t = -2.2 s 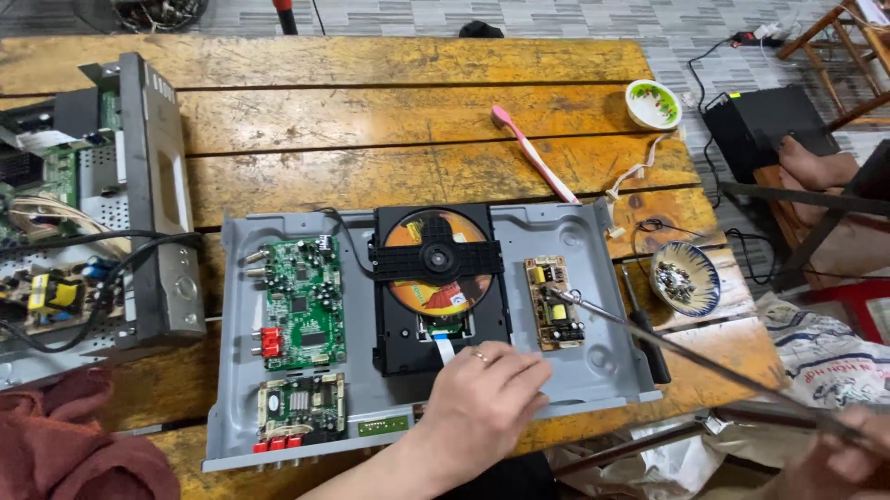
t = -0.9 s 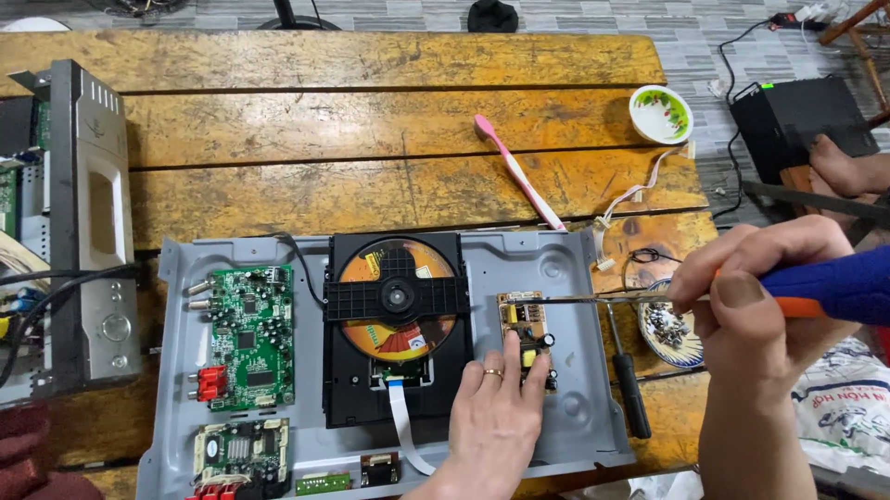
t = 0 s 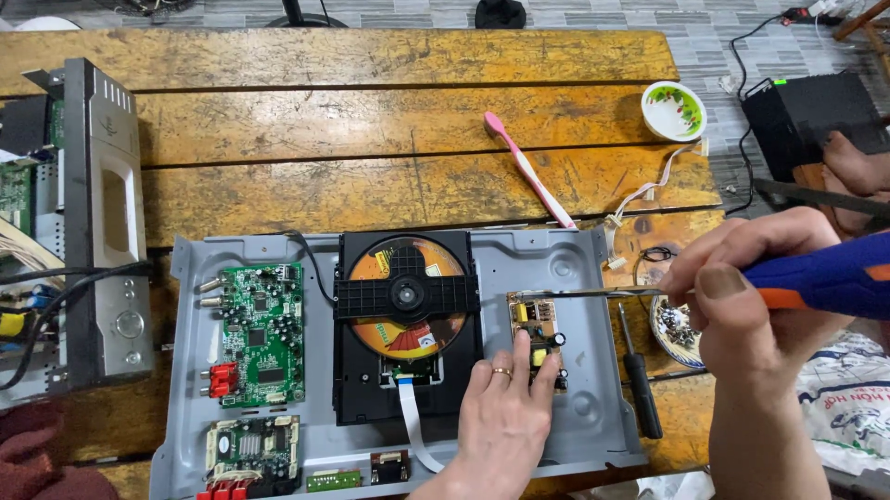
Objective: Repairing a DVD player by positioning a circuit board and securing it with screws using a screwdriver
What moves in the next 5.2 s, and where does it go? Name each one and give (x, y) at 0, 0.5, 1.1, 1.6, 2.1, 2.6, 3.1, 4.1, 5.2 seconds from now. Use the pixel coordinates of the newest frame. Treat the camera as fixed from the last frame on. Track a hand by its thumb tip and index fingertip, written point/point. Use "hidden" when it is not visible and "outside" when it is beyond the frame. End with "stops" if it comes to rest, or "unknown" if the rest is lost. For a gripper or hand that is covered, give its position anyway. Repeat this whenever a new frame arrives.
blue and orange screwdriver: (758, 289) (704, 244) (705, 220) (678, 214) (666, 220) (674, 220) (680, 214) (707, 195) outside
left hand: (530, 379)/(551, 355) (529, 377)/(550, 356) (482, 366)/(503, 334) (460, 341)/(492, 315) (480, 337)/(503, 307) (479, 339)/(499, 304) (475, 339)/(496, 306) (480, 347)/(511, 311) (487, 342)/(512, 301)
right hand: (714, 264)/(732, 259) (631, 277)/(638, 235) (623, 246)/(657, 210) (629, 244)/(643, 215) (615, 246)/(629, 243) (614, 244)/(637, 251) (624, 220)/(651, 235) (648, 213)/(658, 224) outside

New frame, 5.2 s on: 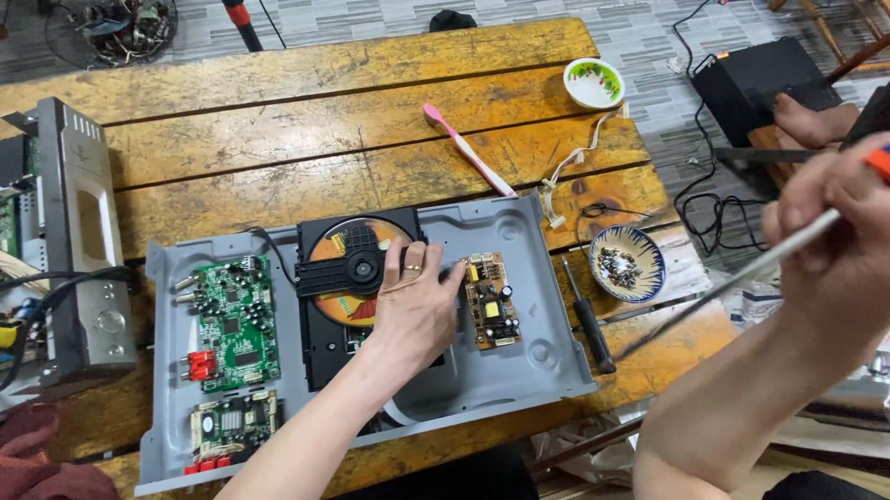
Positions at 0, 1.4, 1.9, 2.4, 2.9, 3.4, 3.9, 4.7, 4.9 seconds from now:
blue and orange screwdriver: (793, 243) outside outside outside outside outside (687, 215) (646, 249) (647, 247)
small metal screw: hidden hidden hidden hidden hidden (585, 267) (457, 306) (451, 320) (451, 318)
left hand: (442, 303)/(459, 263) (585, 261)/(587, 264) (608, 257)/(625, 258) (613, 250)/(622, 259) (607, 254)/(608, 257) (582, 275)/(580, 278) (445, 314)/(456, 294) (438, 320)/(446, 314) (437, 321)/(445, 314)
right hand: (836, 169)/(833, 195) outside outside outside outside outside (835, 149)/(779, 176) (745, 189)/(729, 187) (730, 187)/(719, 191)

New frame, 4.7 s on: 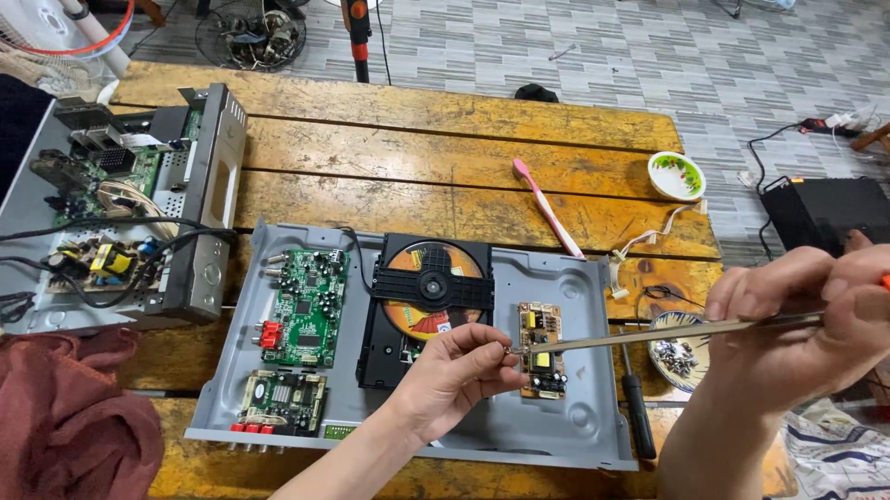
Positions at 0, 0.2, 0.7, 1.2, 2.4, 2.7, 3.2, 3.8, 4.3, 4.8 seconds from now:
blue and orange screwdriver: (730, 326) (732, 324) (730, 328) (728, 329) (723, 328) (738, 331) (738, 324) (737, 310) (806, 278) (748, 274)
small metal screw: (510, 351) (510, 350) (510, 348) (511, 350) (509, 352) (508, 346) (509, 341) (542, 324) (582, 304) (565, 302)
left hand: (498, 348)/(506, 344) (497, 349)/(505, 344) (497, 348)/(505, 343) (498, 350)/(504, 347) (499, 352)/(504, 347) (497, 349)/(502, 343) (496, 348)/(505, 328) (501, 355)/(499, 330) (548, 389)/(550, 299) (554, 387)/(542, 306)
right hand: (845, 290)/(826, 287) (831, 285)/(816, 287) (842, 297)/(828, 293) (845, 299)/(822, 298) (826, 289)/(810, 291) (781, 300)/(777, 301) (802, 291)/(750, 307) (846, 274)/(797, 291) (785, 254)/(755, 274) (723, 255)/(697, 271)

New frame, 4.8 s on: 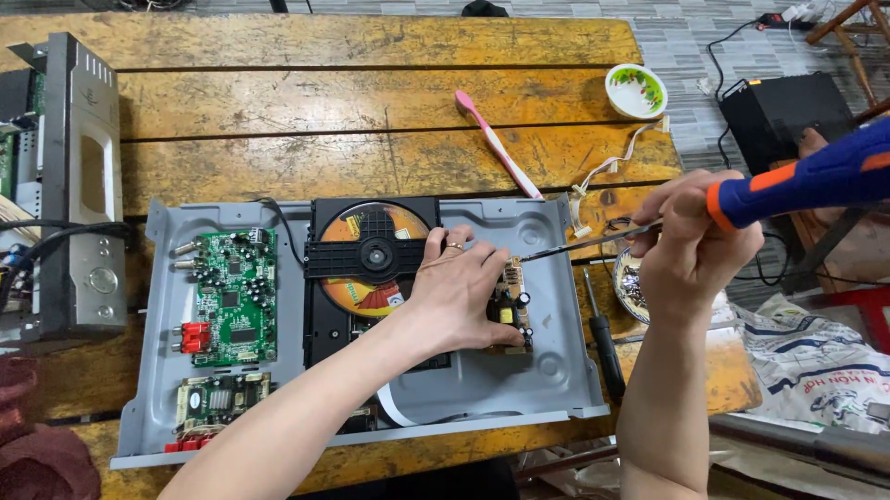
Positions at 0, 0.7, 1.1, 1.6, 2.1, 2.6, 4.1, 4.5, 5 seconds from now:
blue and orange screwdriver: (723, 206) (704, 203) (686, 196) (679, 170) (658, 163) (631, 156) (633, 139) (623, 144) (634, 138)
left hand: (522, 344)/(502, 259) (522, 345)/(504, 262) (522, 345)/(504, 264) (531, 341)/(507, 260) (549, 249)/(542, 250) (703, 187)/(704, 53) (524, 278)/(520, 263) (518, 281)/(512, 270) (514, 279)/(512, 270)
right hand: (695, 188)/(665, 206) (677, 184)/(655, 206) (651, 185)/(632, 209) (597, 203)/(601, 199) (592, 214)/(588, 199) (579, 218)/(590, 214) (566, 224)/(572, 234) (556, 224)/(571, 241) (559, 215)/(581, 241)

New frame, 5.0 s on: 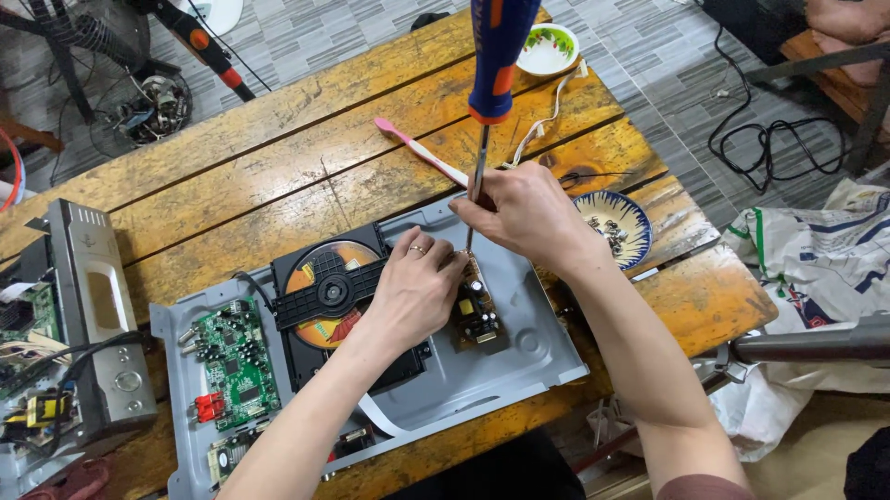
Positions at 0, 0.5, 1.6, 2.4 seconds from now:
blue and orange screwdriver: (489, 106) (525, 89) (573, 100) (317, 191)
small brown circuit board: (474, 301) (473, 302) (448, 303) (448, 303)
left hand: (463, 269)/(461, 261) (459, 270)/(461, 260) (420, 248)/(433, 219) (328, 212)/(343, 209)
right hand: (455, 199)/(486, 216) (462, 180)/(495, 208) (516, 159)/(512, 186) (428, 285)/(442, 293)

